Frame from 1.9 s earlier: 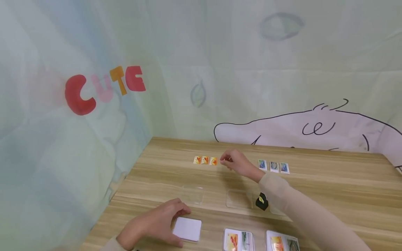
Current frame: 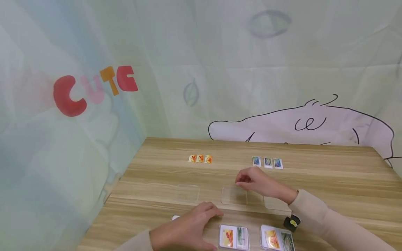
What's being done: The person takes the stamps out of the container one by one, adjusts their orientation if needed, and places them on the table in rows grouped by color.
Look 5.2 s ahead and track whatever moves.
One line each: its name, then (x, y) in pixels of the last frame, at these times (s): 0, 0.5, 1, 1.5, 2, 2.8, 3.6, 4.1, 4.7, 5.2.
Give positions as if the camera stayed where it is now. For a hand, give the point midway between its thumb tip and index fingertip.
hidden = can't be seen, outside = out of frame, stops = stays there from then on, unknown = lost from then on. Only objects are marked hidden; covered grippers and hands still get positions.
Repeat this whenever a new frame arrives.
left hand: (214, 229) (216, 231) (217, 232) (218, 233) stops
right hand: (228, 183) (233, 194) (235, 206) (234, 214) (231, 223) (230, 228) stops

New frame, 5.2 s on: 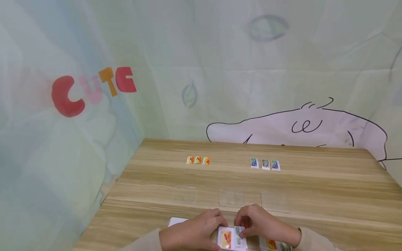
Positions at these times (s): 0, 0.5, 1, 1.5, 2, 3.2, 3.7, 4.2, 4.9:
white stamp with green landscape picture: (240, 236) (240, 236) (240, 235) (240, 235) (240, 233) (249, 222) (256, 212) (264, 204) (271, 197)
right hand: (229, 229) (229, 228) (230, 225) (229, 223) (231, 222) (241, 210) (249, 201) (256, 194) (264, 187)

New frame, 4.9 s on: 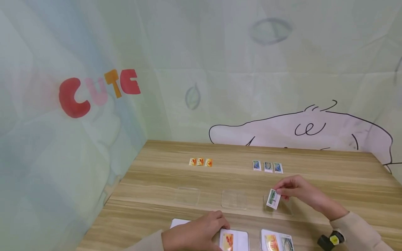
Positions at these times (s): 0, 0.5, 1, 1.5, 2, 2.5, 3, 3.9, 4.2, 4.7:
white stamp with green landscape picture: (273, 199) (275, 196) (277, 191) (281, 189) (286, 185) (289, 182) (290, 180) (293, 178) (293, 176) (292, 173)
right hand: (266, 189) (268, 186) (270, 182) (273, 180) (279, 177) (282, 175) (282, 173) (285, 171) (285, 169) (284, 166)

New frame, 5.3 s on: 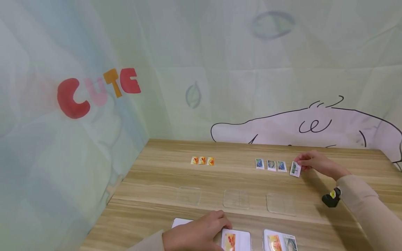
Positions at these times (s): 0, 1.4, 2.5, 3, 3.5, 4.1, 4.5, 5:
right hand: (287, 162) (282, 161) (280, 162) (281, 162) (281, 161) (279, 161) (278, 161) (274, 164)

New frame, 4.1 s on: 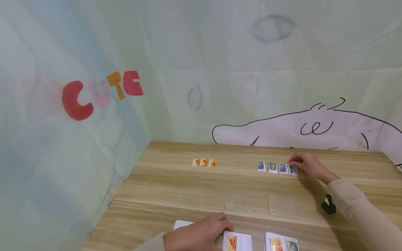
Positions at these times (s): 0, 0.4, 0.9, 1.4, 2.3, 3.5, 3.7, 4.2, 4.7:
right hand: (281, 163) (279, 163) (276, 166) (273, 170) (266, 177) (256, 188) (255, 190) (249, 196) (239, 204)

